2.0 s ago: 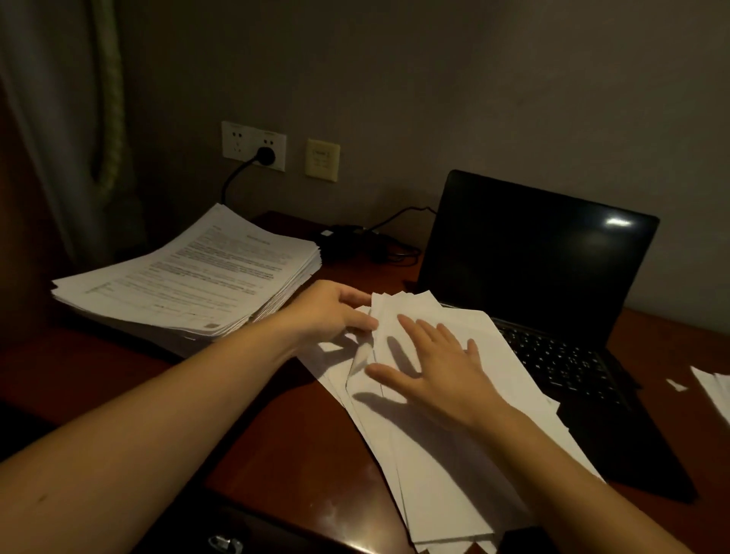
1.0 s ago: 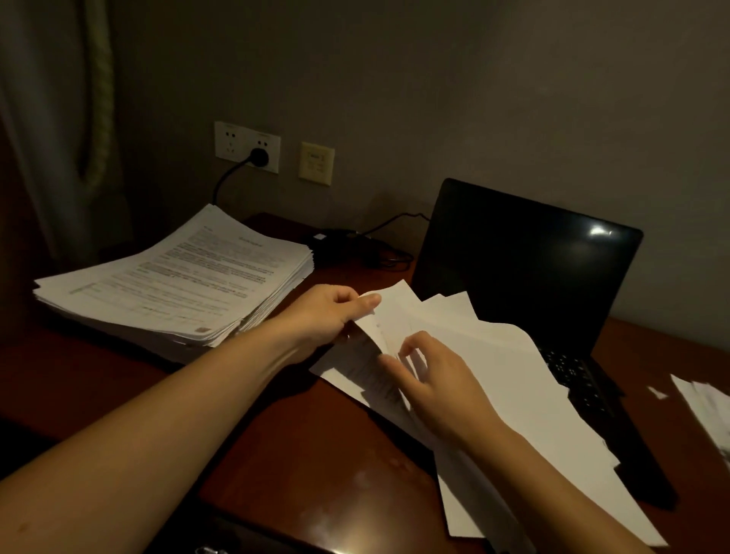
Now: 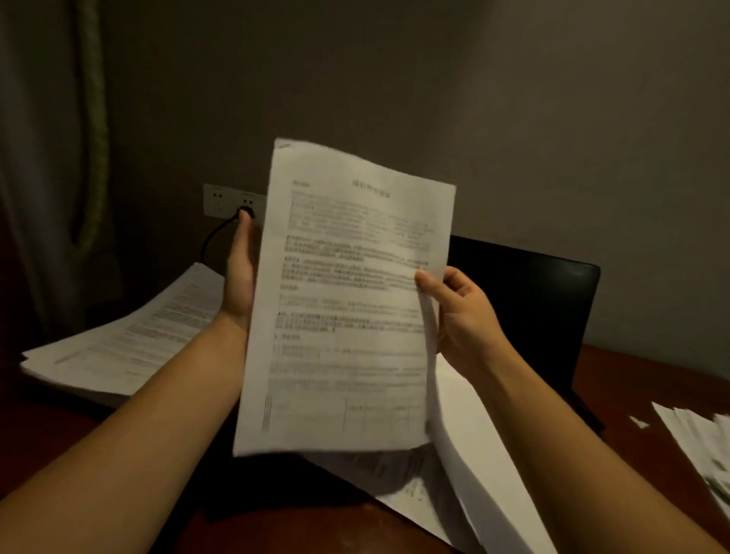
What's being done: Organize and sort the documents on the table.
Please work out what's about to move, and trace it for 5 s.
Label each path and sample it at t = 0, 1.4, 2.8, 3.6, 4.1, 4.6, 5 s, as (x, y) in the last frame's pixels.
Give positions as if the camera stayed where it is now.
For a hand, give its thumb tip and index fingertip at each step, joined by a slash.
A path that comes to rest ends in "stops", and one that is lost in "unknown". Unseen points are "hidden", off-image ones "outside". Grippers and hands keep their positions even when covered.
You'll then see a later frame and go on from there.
bunch of printed contract papers: (348, 303) (532, 480) (420, 477) (421, 419) (443, 351) (441, 273) (425, 296)
left hand: (272, 217)/(329, 231) (502, 445)/(506, 436) (361, 337)/(345, 378) (392, 325)/(394, 304) (388, 312)/(388, 321) (385, 288)/(378, 267) (375, 286)/(370, 274)
right hand: (416, 274)/(415, 278) (552, 438)/(550, 423) (447, 463)/(429, 412) (472, 382)/(469, 361) (506, 336)/(507, 332) (496, 320)/(501, 299) (485, 314)/(495, 301)

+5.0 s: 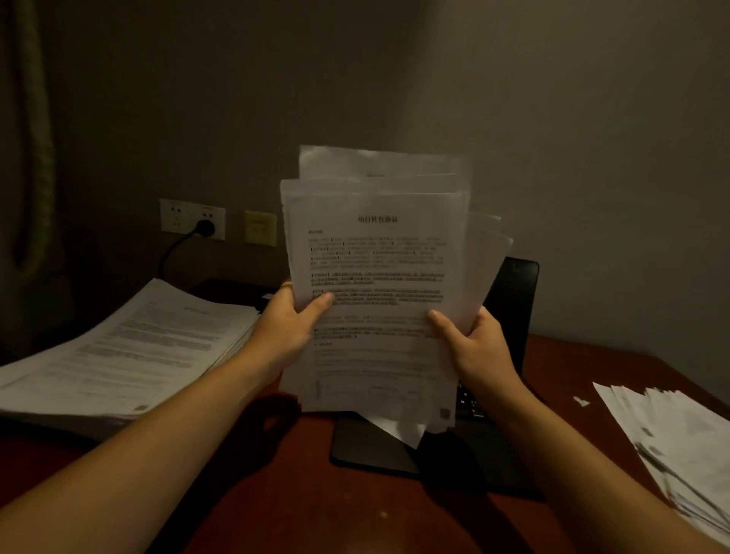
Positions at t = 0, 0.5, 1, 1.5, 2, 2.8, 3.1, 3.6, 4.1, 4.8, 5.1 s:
bunch of printed contract papers: (376, 297) (362, 338) (338, 293) (284, 301) (272, 299) (182, 324) (128, 346) (132, 348) (172, 351) stops
left hand: (330, 291)/(325, 280) (301, 272)/(302, 273) (286, 261)/(280, 246) (236, 278)/(229, 265) (222, 307)/(226, 299) (121, 317)/(135, 318) (73, 326)/(87, 290) (95, 348)/(100, 333) (243, 339)/(237, 313) (548, 415)/(530, 376) (663, 483)/(622, 459)
right hand: (431, 310)/(440, 298) (414, 287)/(434, 277) (389, 276)/(414, 251) (338, 299)/(355, 280) (331, 326)/(326, 309) (260, 332)/(258, 320) (210, 340)/(221, 305) (184, 364)/(209, 339) (276, 356)/(303, 332) (591, 437)/(606, 415) outside

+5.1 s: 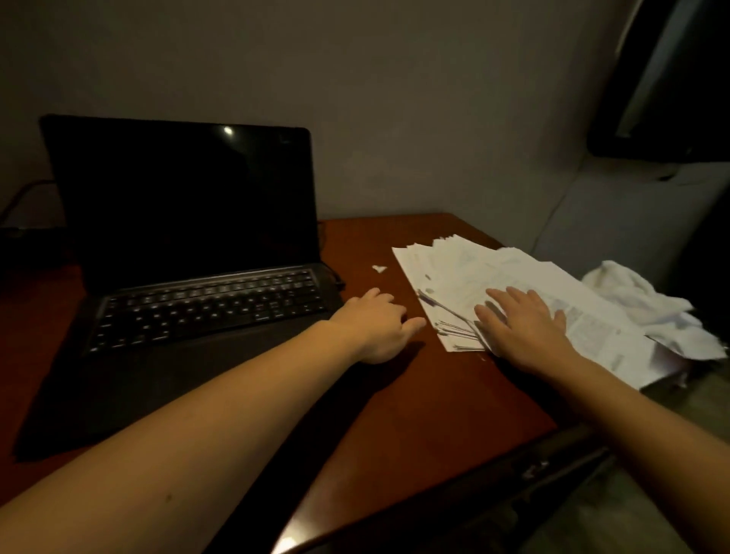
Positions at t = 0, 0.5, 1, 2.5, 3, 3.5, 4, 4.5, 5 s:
stapled contracts with QR code: (559, 320) (561, 315) (555, 327) (48, 341) outside outside (20, 428) (44, 390) outside
pile of assorted loose sheets: hidden hidden hidden (232, 443) (124, 491) (46, 553) outside stops
left hand: (423, 316)/(402, 307) (463, 299)/(439, 308) (474, 272)/(470, 297) (92, 280)/(111, 260) (149, 410)/(154, 338) (145, 408)/(152, 345) (116, 396)/(151, 349) (93, 371)/(127, 327) (120, 464)/(159, 366)
right hand: (477, 307)/(487, 291) (499, 307)/(493, 299) (497, 314)/(498, 294) (186, 312)/(198, 284) (200, 318)/(200, 306) (165, 357)/(185, 319) (186, 351)/(219, 304) (193, 351)/(199, 347) (161, 405)/(177, 309)

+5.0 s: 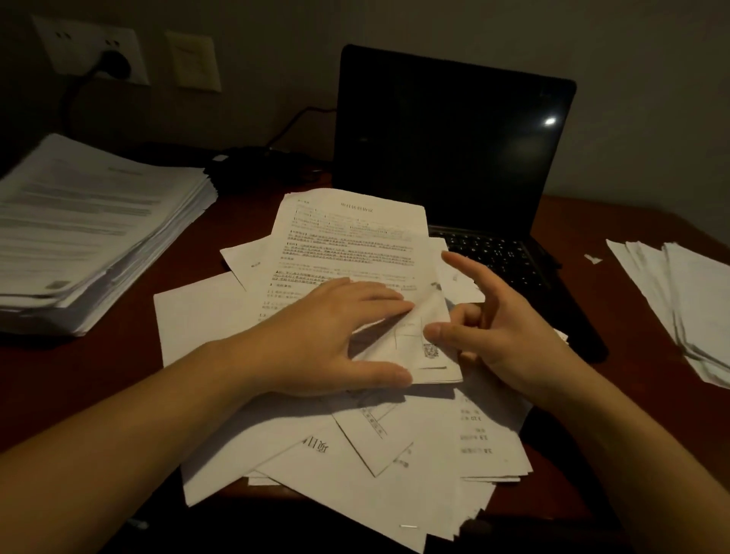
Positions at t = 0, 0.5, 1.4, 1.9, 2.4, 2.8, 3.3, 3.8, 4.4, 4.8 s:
stapled contracts with QR code: (348, 291) (362, 290) (360, 284) (368, 289) (359, 289) (358, 285) (366, 288) (359, 277) (363, 286) (372, 298)
left hand: (411, 373)/(420, 296) (387, 297)/(402, 262) (394, 335)/(409, 312) (368, 278)/(371, 220) (397, 324)/(403, 319) (386, 308)/(416, 285) (379, 290)/(412, 276) (406, 331)/(413, 270) (392, 330)/(419, 311) (388, 315)/(411, 282)
right hand: (426, 333)/(440, 249) (449, 317)/(462, 248) (426, 312)/(447, 246) (437, 336)/(446, 247) (442, 314)/(465, 235) (446, 318)/(461, 238) (457, 298)/(471, 233) (461, 304)/(480, 226) (454, 326)/(465, 270) (460, 326)/(460, 247)

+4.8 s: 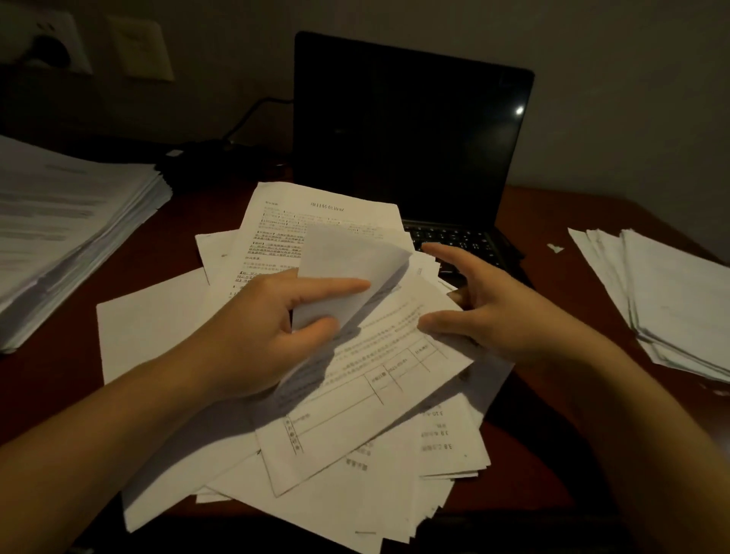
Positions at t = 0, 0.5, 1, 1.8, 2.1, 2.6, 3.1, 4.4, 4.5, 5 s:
stapled contracts with QR code: (331, 297) (321, 284) (323, 289) (328, 278) (321, 276) (351, 277) (354, 197) (223, 157) (171, 158) (12, 220)
left hand: (345, 315)/(368, 280) (372, 371)/(378, 305) (338, 310)/(333, 335) (360, 321)/(334, 195) (362, 354)/(369, 237) (324, 295)/(337, 249) (246, 168)/(246, 136) (98, 150)/(110, 132) (30, 151)/(46, 133) outside
right hand: (421, 322)/(420, 241) (423, 348)/(440, 250) (425, 346)/(445, 249) (436, 329)/(461, 236) (438, 294)/(456, 238) (407, 281)/(454, 199) (432, 226)/(429, 198) (279, 162)/(272, 125) (225, 166)/(222, 117) (43, 217)/(58, 186)

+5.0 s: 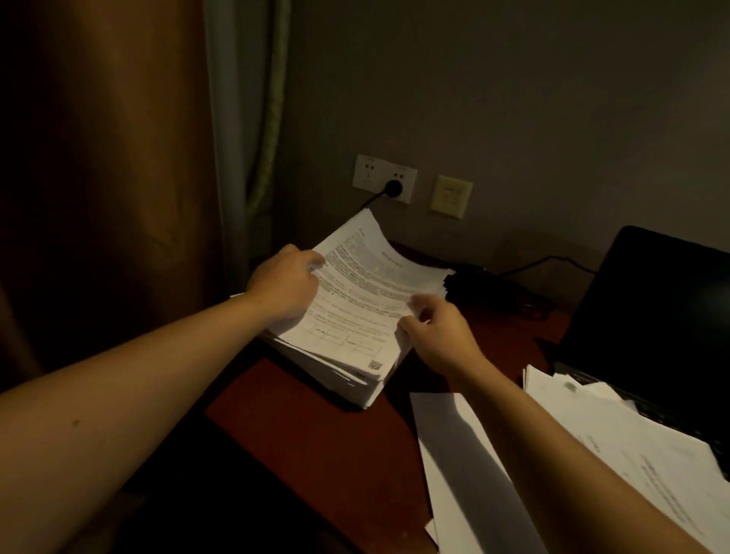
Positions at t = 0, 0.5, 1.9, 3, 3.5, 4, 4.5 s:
pile of assorted loose sheets: (582, 468) (582, 468) outside outside outside stops
left hand: (313, 270)/(322, 258) (384, 300)/(385, 275) outside/(657, 540) outside outside outside/(698, 546) (594, 362)/(664, 401)
right hand: (402, 317)/(408, 295) (432, 333)/(428, 329) outside outside outside outside outside

